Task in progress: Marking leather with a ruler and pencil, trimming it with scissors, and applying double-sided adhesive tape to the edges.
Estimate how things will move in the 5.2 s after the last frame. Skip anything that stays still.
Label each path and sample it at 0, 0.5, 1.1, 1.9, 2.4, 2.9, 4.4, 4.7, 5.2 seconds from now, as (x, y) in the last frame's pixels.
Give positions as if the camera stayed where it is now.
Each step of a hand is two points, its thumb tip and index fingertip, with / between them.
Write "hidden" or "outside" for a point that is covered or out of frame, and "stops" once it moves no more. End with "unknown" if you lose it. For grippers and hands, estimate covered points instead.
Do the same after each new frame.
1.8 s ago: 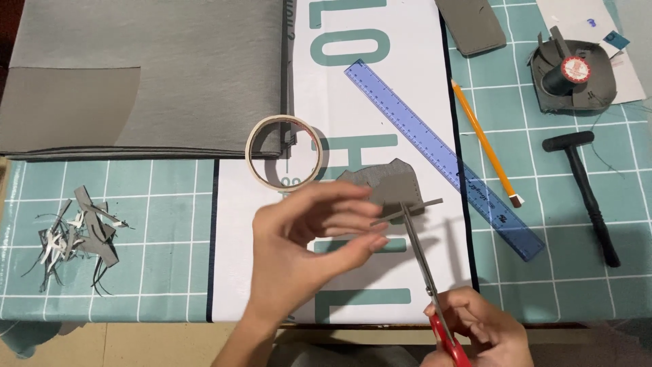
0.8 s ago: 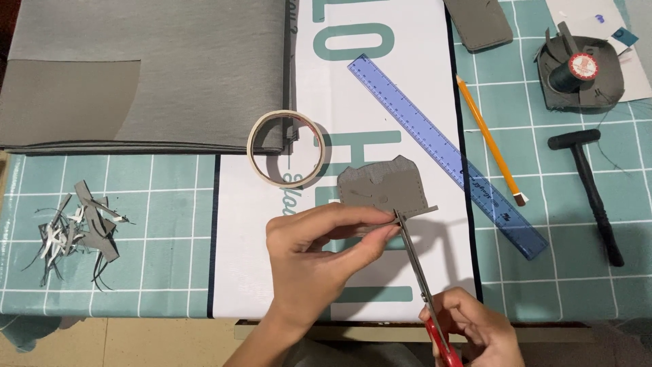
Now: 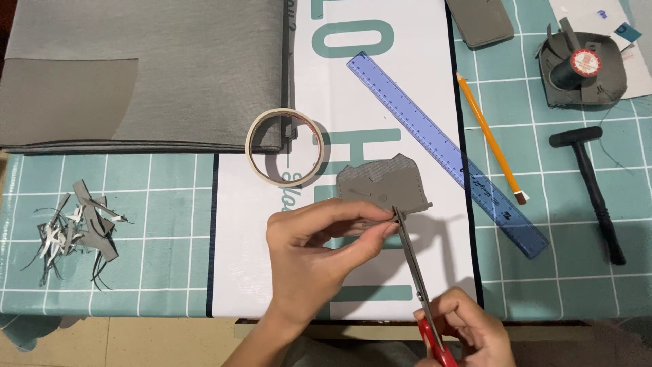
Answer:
red-handled scissors: (422, 296) (419, 294) (416, 292) (415, 292) (414, 290) (524, 224) (516, 184) stops
thin gray leather strip: (412, 210) (408, 208) (408, 205) (405, 206) (397, 205) hidden hidden hidden hidden
left hand: (394, 229)/(386, 216) (393, 227)/(387, 214) (390, 222)/(385, 210) (389, 220)/(384, 209) (385, 217)/(382, 212) (385, 209)/(391, 198) (367, 247)/(367, 221) (362, 247)/(368, 221) (357, 249)/(367, 221)
right hand: (405, 362)/(433, 328) (406, 352)/(440, 331) (407, 356)/(428, 330) (403, 356)/(435, 329) (388, 357)/(435, 328) (493, 290)/(521, 254) (413, 224)/(401, 184) (402, 229)/(397, 202) (419, 203)/(408, 197)

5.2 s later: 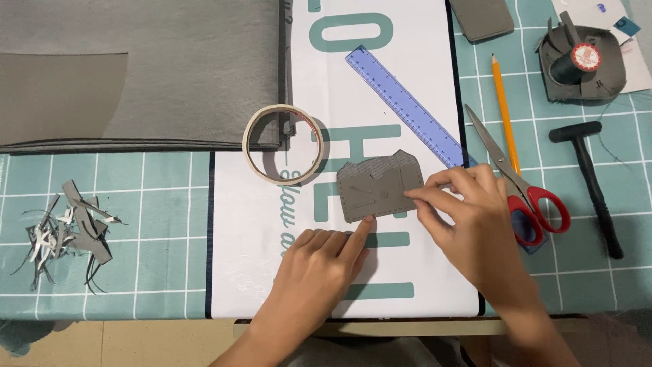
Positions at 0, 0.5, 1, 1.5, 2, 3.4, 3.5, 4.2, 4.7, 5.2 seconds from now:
roll of double-sided tape: (282, 143) (282, 143) (282, 143) (273, 134) (289, 148) (372, 169) (384, 167) (406, 227) (411, 249) (391, 239)
left hand: (357, 247)/(367, 219) (342, 228)/(345, 207) (335, 219)/(338, 209) (338, 135)/(335, 135) (299, 173)/(288, 162) (369, 203)/(345, 184) (376, 205)/(355, 186) (374, 254)/(373, 245) (384, 272)/(382, 271) (404, 281)/(401, 265)
right hand: (420, 200)/(409, 194) (410, 180)/(398, 171) (413, 177)/(411, 169) (483, 41)/(485, 17) (465, 73)/(462, 54) (387, 216)/(406, 168) (370, 230)/(387, 198) (396, 274)/(391, 247) (410, 295)/(396, 276) (395, 291)/(385, 270)

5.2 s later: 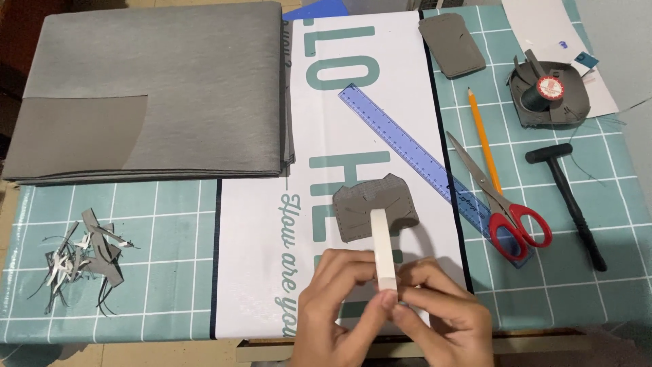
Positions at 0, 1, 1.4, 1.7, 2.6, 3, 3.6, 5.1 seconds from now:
red-handled scissors: (500, 203) (529, 200) (468, 206) (438, 228) (454, 220) (451, 221) (449, 220) (462, 225)
roll of double-sided tape: (383, 255) (345, 219) (360, 242) (364, 246) (352, 266) (355, 258) (360, 255) (358, 245)
left hand: (393, 290)/(391, 276) (347, 252)/(358, 238) (377, 268)/(384, 253) (386, 279)/(381, 260) (389, 307)/(385, 286) (387, 299)/(385, 289) (390, 298)/(382, 300) (384, 308)/(392, 281)
right hand: (388, 304)/(379, 284) (518, 252)/(512, 220) (421, 267)/(441, 224) (398, 269)/(416, 240) (405, 278)/(417, 251) (398, 280)/(419, 245) (399, 282)/(418, 243) (400, 282)/(430, 246)

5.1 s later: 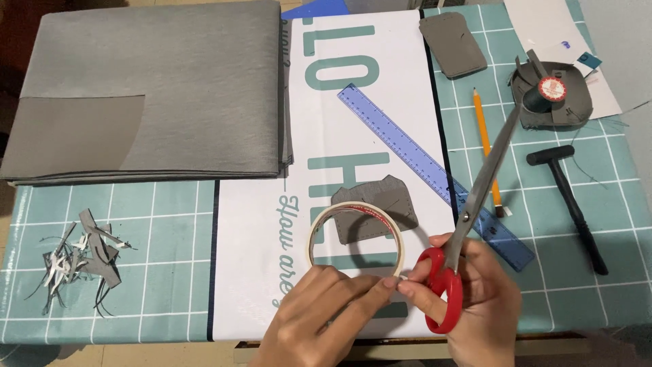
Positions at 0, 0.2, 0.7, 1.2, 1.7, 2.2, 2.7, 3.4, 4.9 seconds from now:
red-handled scissors: (461, 226) (485, 201) (512, 164) (502, 163) stops
roll of double-sided tape: (356, 248) (318, 193) (307, 123) stops
metal pronged stitching chisel: (538, 66) (538, 66) (538, 66) (538, 66) (538, 66) (542, 66) (581, 84) (569, 116) (569, 116)
sewing needles with dark thread: hidden hidden hidden hidden (584, 120) (602, 107) (625, 95) (633, 105) (412, 167)
left hand: (382, 312)/(390, 284) (300, 253)/(357, 225) (325, 143)/(322, 145) (334, 145)/(336, 143) (312, 149)/(318, 153) (308, 150)/(313, 153) (310, 151)/(313, 155) (321, 155)/(322, 159) (386, 239)/(382, 246)
right hand: (399, 284)/(430, 248) (449, 259)/(471, 215) (516, 195)/(532, 175) (589, 129)/(631, 107) (583, 113)/(600, 124) (616, 91)/(616, 99) (644, 80)/(647, 88) outside (459, 166)/(416, 139)

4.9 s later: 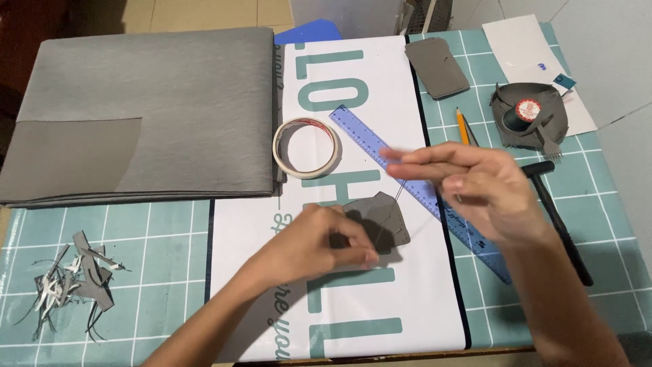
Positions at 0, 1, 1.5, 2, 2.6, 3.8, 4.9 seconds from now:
sewing needles with dark thread: (401, 188) (365, 186) (364, 206) (361, 194) (366, 214) (377, 212) (380, 205)
left hand: (379, 258)/(375, 264) (372, 199)/(371, 196) (373, 215)/(374, 204) (343, 184)/(341, 183) (366, 220)/(367, 217) (372, 214)/(370, 211) (373, 208)/(369, 213)
right hand: (446, 186)/(404, 161) (372, 212)/(357, 208) (380, 222)/(375, 232) (376, 203)/(375, 198) (376, 211)/(373, 211) (375, 222)/(371, 227) (394, 204)/(388, 206)

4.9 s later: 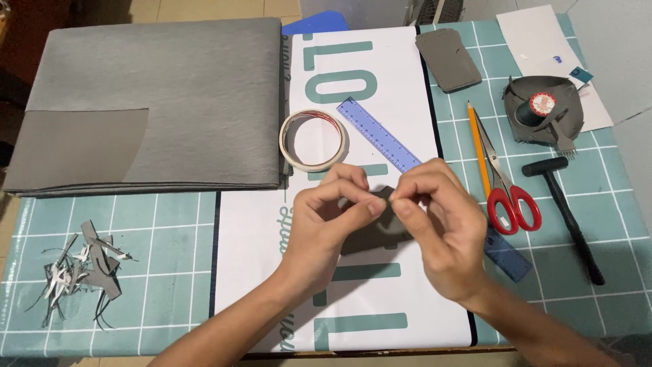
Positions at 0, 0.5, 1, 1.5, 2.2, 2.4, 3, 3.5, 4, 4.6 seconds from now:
left hand: (381, 204)/(377, 209) (377, 211)/(376, 213) (377, 205)/(379, 201) (375, 199)/(382, 194) (379, 199)/(381, 190) (379, 199)/(381, 192) (375, 199)/(375, 195) (373, 197)/(373, 194) (373, 201)/(380, 203) (381, 201)/(380, 197)
right hand: (402, 201)/(396, 202) (400, 225)/(392, 204) (407, 213)/(386, 202) (389, 192)/(394, 192) (397, 201)/(396, 201) (395, 203)/(396, 200) (389, 204)/(389, 200) (386, 211)/(381, 207) (385, 211)/(387, 209) (394, 203)/(394, 202)

